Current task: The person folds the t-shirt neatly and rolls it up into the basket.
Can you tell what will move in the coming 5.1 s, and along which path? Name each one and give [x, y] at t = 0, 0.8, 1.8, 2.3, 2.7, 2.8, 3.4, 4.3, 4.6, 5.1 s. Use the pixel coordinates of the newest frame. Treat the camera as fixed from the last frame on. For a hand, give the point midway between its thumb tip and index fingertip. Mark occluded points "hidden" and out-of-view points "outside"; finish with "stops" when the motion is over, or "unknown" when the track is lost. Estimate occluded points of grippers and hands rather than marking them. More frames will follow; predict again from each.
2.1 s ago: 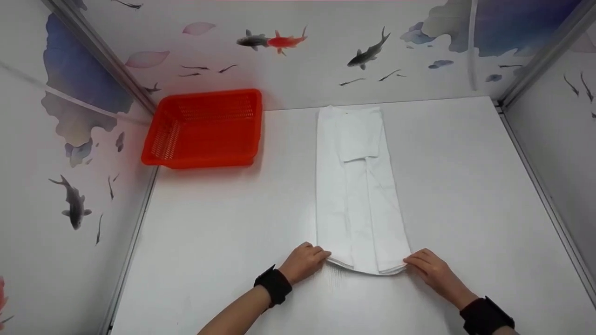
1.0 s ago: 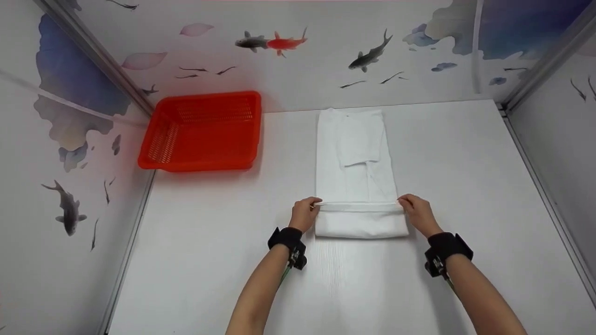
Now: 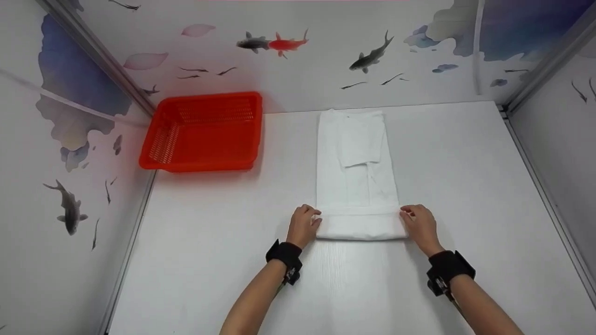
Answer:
white t-shirt: [357, 177] [358, 178] [357, 197] [355, 188] stops
left hand: [325, 217] [329, 240] [328, 260] [325, 222] [324, 205] [324, 203] [324, 206] [330, 234] [329, 235] [327, 231]
right hand: [404, 212] [402, 241] [412, 257] [407, 219] [403, 204] [401, 204] [393, 205] [398, 232] stops

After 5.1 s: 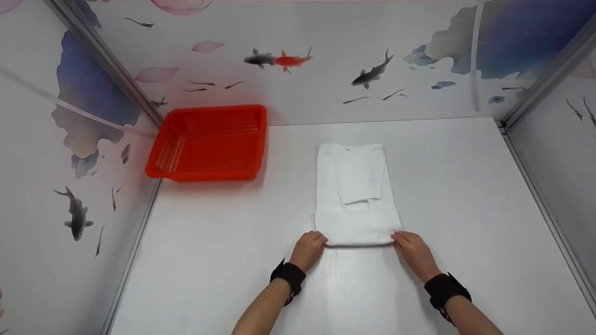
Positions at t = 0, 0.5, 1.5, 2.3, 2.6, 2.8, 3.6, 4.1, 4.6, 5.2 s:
white t-shirt: [356, 195] [358, 215] [356, 208] [356, 207] [356, 207] [356, 207] [357, 214] [356, 233] [355, 227] [355, 225]
left hand: [328, 242] [330, 261] [327, 207] [328, 208] [331, 230] [330, 240] [329, 245] [326, 231] [323, 205] [317, 200]
right hand: [398, 240] [404, 257] [394, 205] [393, 207] [397, 232] [398, 242] [401, 245] [402, 233] [391, 207] [399, 204]

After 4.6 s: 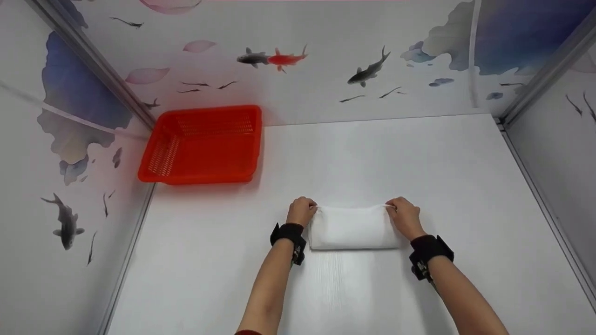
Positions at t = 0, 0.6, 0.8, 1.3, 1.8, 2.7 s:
white t-shirt: [354, 228] [354, 226] [355, 227] [354, 226] [352, 227] [328, 201]
left hand: [321, 207] [315, 201] [316, 210] [323, 227] [331, 231] [300, 203]
right hand: [391, 207] [398, 204] [401, 212] [392, 229] [385, 233] [362, 203]

